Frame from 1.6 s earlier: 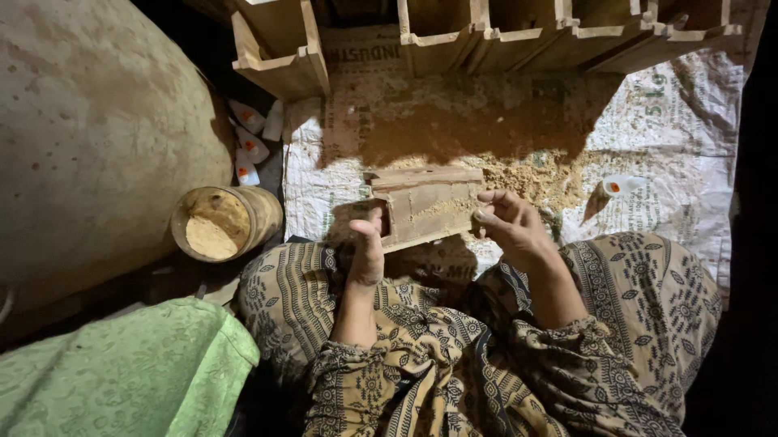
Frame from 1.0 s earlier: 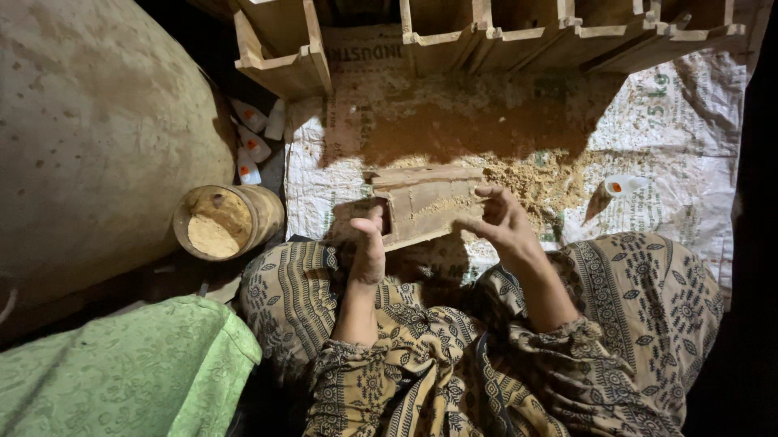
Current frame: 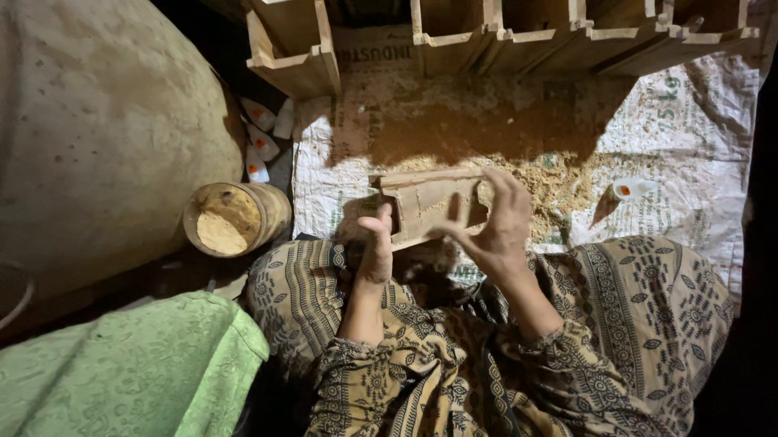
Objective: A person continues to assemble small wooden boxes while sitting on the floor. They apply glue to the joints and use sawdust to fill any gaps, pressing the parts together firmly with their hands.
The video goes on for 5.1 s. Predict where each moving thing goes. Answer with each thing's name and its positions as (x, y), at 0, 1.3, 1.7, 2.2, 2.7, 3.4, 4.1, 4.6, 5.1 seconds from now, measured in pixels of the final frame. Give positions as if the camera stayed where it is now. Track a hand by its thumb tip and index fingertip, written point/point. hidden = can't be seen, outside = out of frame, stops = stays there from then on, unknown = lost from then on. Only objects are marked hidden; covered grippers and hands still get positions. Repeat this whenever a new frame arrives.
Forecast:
left hand: (364, 216)/(389, 203) (374, 220)/(396, 216) (366, 218)/(387, 202) (361, 220)/(385, 202) (363, 223)/(382, 204) (366, 227)/(388, 207) (388, 218)/(396, 201) (376, 218)/(389, 199) (380, 222)/(390, 209)
right hand: (439, 222)/(482, 169) (475, 186)/(493, 174) (503, 210)/(508, 210) (477, 211)/(484, 215) (459, 222)/(478, 198) (446, 233)/(472, 198) (408, 233)/(435, 178) (433, 198)/(452, 175) (502, 220)/(505, 220)

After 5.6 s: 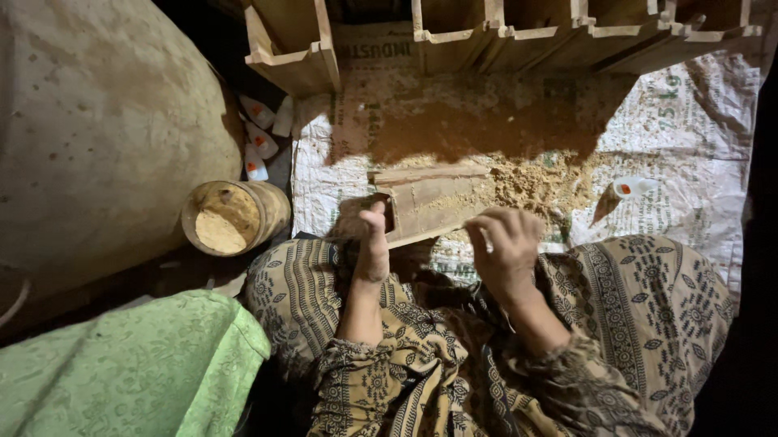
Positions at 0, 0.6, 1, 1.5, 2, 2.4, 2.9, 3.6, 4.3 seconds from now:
right hand: (469, 220)/(470, 223) (465, 237)/(451, 225) (474, 232)/(461, 226) (474, 234)/(450, 225) (512, 213)/(505, 205) (507, 220)/(506, 223) (519, 202)/(520, 197) (463, 228)/(467, 226) (474, 228)/(488, 207)

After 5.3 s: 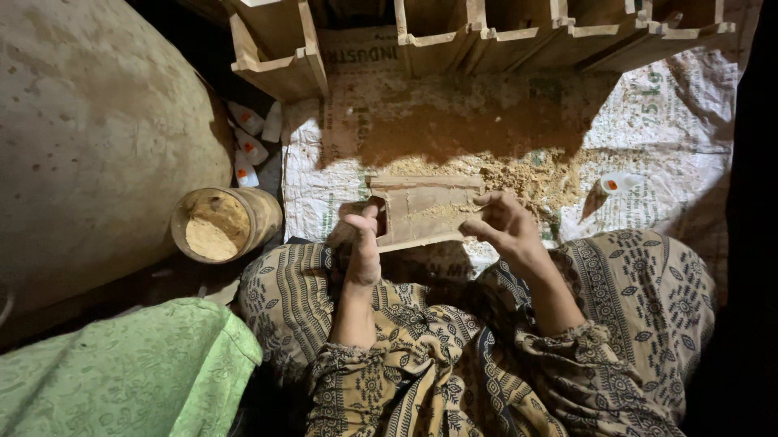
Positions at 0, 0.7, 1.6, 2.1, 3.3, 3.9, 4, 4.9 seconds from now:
small wooden box: (427, 211) (435, 215) (418, 204) (422, 208) (420, 205) (410, 199) (407, 200) (414, 193)
small white glue bottle: (607, 187) (607, 187) (607, 187) (607, 187) (613, 195) (599, 179) (568, 180) (411, 262)
left hand: (349, 223)/(376, 204) (366, 222)/(383, 204) (351, 227)/(378, 207) (354, 218)/(384, 200) (349, 220)/(387, 232) (348, 216)/(370, 187) (342, 220)/(365, 185) (349, 217)/(370, 194)
right hand: (472, 223)/(479, 198) (456, 238)/(476, 199) (508, 212)/(511, 214) (456, 226)/(459, 227) (589, 194)/(624, 199) (593, 172)/(599, 177) (556, 179)/(561, 178) (420, 265)/(418, 251)

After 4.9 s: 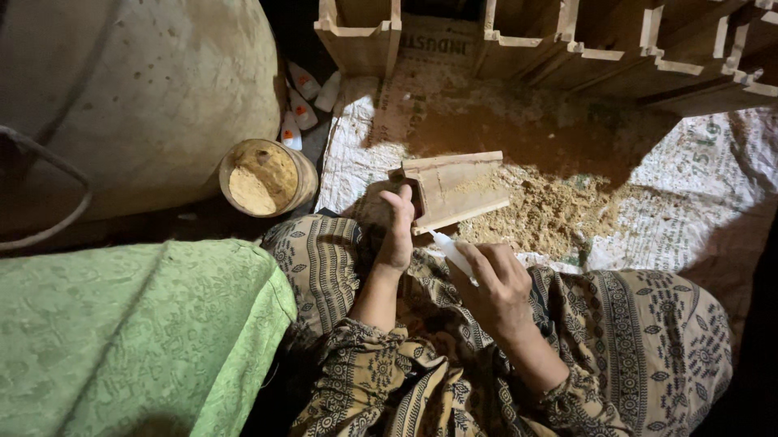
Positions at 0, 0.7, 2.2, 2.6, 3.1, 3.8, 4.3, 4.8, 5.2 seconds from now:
small white glue bottle: (456, 255) (448, 257) (453, 257) (450, 255) (453, 255) (472, 250) (486, 245) (496, 242) (506, 239)
right hand: (456, 261)/(459, 247) (450, 265)/(452, 253) (453, 264)/(456, 251) (449, 261)/(454, 246) (452, 257)/(455, 247) (468, 254)/(474, 246) (481, 249)/(489, 242) (491, 245)/(499, 239) (498, 242)/(507, 236)

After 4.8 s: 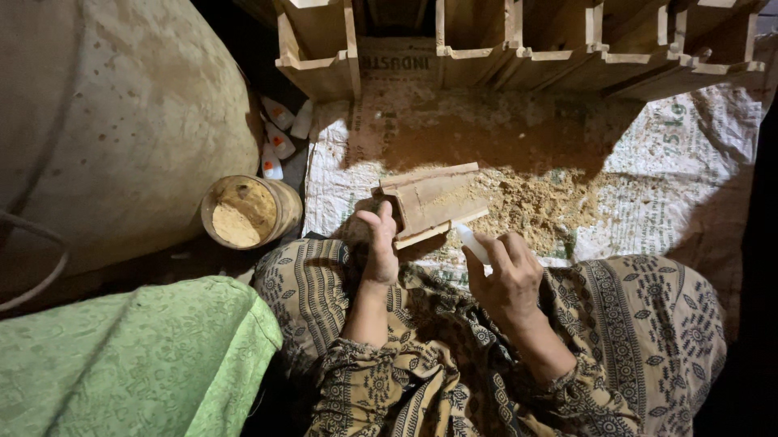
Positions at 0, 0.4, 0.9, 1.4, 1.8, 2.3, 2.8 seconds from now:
small white glue bottle: (474, 245) (483, 242) (492, 238) (499, 235) (514, 233) (457, 252) (467, 249)
right hand: (471, 249)/(478, 242) (478, 244)/(486, 238) (486, 241)/(495, 235) (494, 237)/(503, 231) (506, 233)/(516, 229) (455, 258)/(460, 249) (459, 255)/(469, 246)

